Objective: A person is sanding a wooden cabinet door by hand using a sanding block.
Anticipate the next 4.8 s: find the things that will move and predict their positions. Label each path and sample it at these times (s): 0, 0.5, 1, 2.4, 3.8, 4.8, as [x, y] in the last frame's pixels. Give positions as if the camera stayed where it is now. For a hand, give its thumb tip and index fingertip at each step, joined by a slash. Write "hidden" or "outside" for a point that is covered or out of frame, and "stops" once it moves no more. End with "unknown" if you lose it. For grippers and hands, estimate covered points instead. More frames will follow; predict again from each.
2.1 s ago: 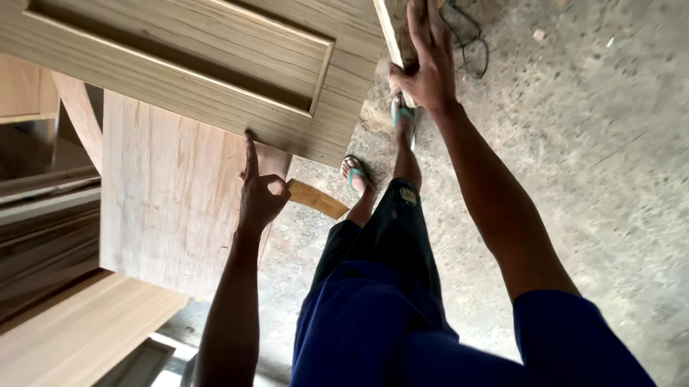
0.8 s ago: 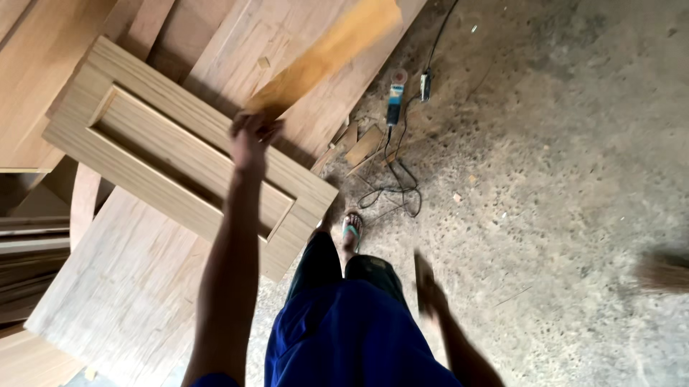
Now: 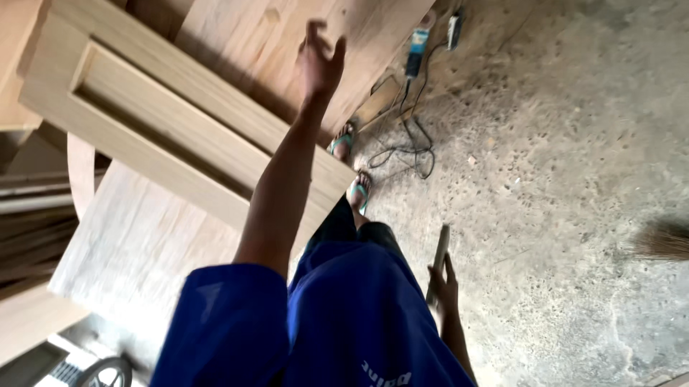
wooden cabinet door: [178, 131] [193, 134] [195, 142] [173, 148] stops
sanding block: [439, 263] [418, 225] [408, 233] [414, 209] [370, 188] [399, 203]
left hand: [346, 40]/[322, 32] [326, 229]/[304, 193] [296, 193]/[258, 176] [223, 140]/[206, 130] stops
right hand: [430, 266]/[448, 256] [408, 232]/[424, 212] [398, 241]/[412, 215] [406, 219]/[411, 192] [366, 197]/[369, 174] [384, 214]/[386, 190]

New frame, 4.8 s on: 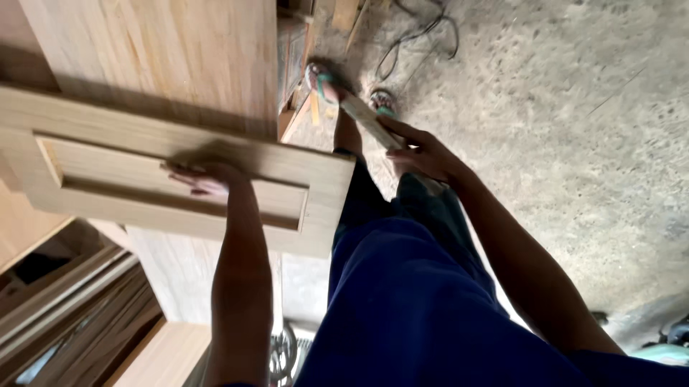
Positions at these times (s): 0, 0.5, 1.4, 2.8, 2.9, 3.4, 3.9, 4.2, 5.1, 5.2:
sanding block: [388, 140] [367, 168] [341, 148] [336, 141] [346, 135] [369, 148] [379, 159] [358, 140] [374, 193] [368, 183]
right hand: [373, 164]/[365, 131] [356, 171]/[348, 130] [339, 163]/[331, 128] [335, 155]/[329, 119] [343, 151]/[338, 116] [356, 160]/[348, 129] [358, 167]/[354, 129] [351, 151]/[348, 115] [370, 188]/[372, 154] [359, 183]/[361, 147]

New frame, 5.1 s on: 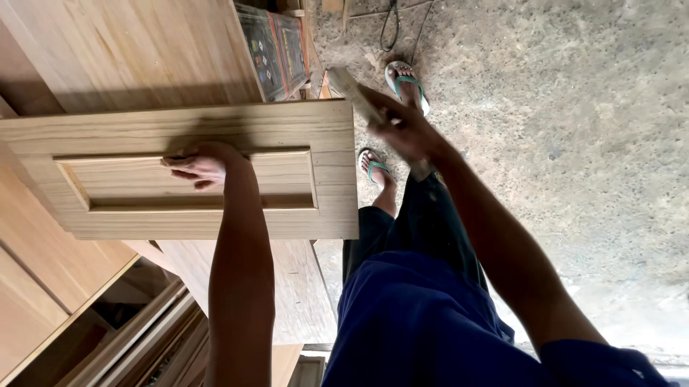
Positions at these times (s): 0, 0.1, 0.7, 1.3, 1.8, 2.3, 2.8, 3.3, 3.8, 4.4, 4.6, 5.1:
wooden cabinet door: [192, 177] [192, 179] [189, 182] [186, 196] [207, 154] [224, 125] [227, 121] [225, 121] [223, 121] [219, 121] [219, 122] [213, 124]
sanding block: [379, 121] [367, 112] [382, 136] [353, 107] [446, 178] [442, 136] [390, 151] [366, 176] [351, 199] [394, 154] [350, 202] [388, 180]
left hand: [182, 157]/[164, 161] [181, 158]/[163, 163] [183, 146]/[164, 159] [310, 249]/[286, 207] [334, 179]/[310, 141] [220, 147]/[194, 128] [222, 157]/[198, 130] stops
right hand: [369, 113]/[363, 73] [354, 109]/[347, 70] [371, 160]/[347, 130] [350, 158]/[325, 113] [441, 188]/[459, 159] [426, 153]/[460, 128] [399, 169]/[431, 150] [375, 183]/[410, 157] [366, 193]/[391, 168] [383, 169]/[420, 152] [360, 198]/[392, 172] [380, 179]/[405, 154]

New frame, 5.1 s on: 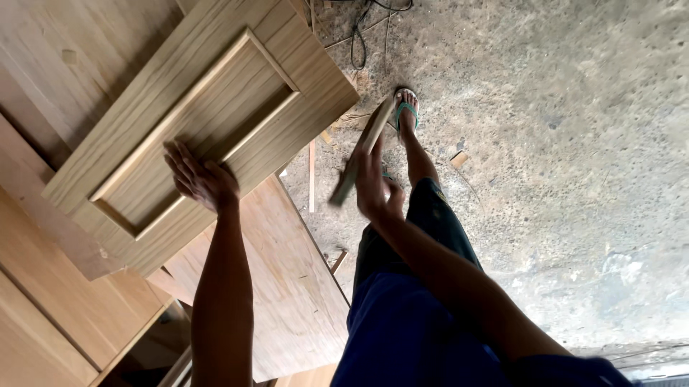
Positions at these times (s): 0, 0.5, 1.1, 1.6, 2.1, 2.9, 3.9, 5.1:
wooden cabinet door: [194, 137] [192, 143] [197, 160] [208, 154] [190, 160] [174, 193] [153, 188] [155, 185]
sanding block: [363, 151] [353, 134] outside outside outside outside outside hidden
left hand: [207, 167]/[177, 144] [208, 167]/[172, 144] [235, 170]/[202, 187] [297, 148]/[311, 153] [258, 180]/[284, 157] [230, 336]/[265, 339] [56, 159]/[61, 170] [213, 146]/[162, 135]
right hand: [344, 137]/[369, 116] [348, 140]/[373, 103] [312, 5]/outside outside [169, 124]/[122, 94] outside/[20, 52] [257, 154]/[288, 171] unknown

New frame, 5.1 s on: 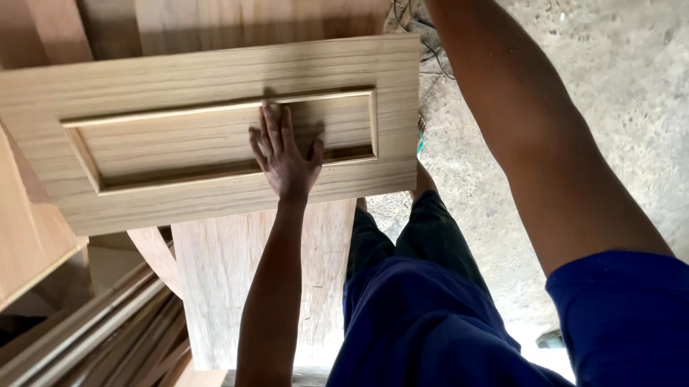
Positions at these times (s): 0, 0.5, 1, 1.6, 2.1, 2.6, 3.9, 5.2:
wooden cabinet door: [224, 140] [224, 133] [251, 145] stops
sanding block: hidden [474, 120] [461, 203] [521, 179] [543, 134] hidden outside outside
thin brown veneer strip: outside outside outside outside outside outside [498, 116] [399, 201]
left hand: [319, 140]/[286, 108] [309, 130]/[274, 105] [393, 155]/[370, 128] [422, 194]/[397, 166] outside outside [472, 209]/[457, 213] [412, 231]/[396, 227]

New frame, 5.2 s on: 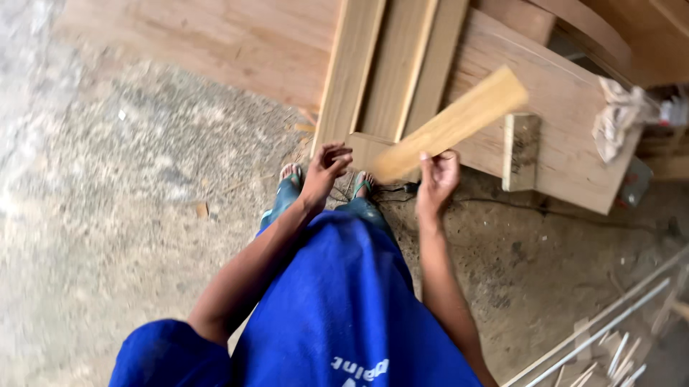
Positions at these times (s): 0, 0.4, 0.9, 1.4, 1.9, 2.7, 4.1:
thin brown veneer strip: [452, 124] [360, 184] [360, 201] [355, 191] [356, 186] [365, 183] [368, 180]
left hand: [345, 155]/[340, 145] [314, 172]/[309, 162] [331, 175]/[317, 169] [328, 169]/[316, 163] [328, 167]/[316, 161] [337, 166]/[321, 161] [369, 180]/[353, 170]
right hand: [423, 157]/[429, 156] [383, 194]/[380, 192] [382, 201]/[377, 198] [384, 198]/[379, 195] [384, 196]/[380, 192] [398, 194]/[393, 189] [407, 195]/[401, 191]

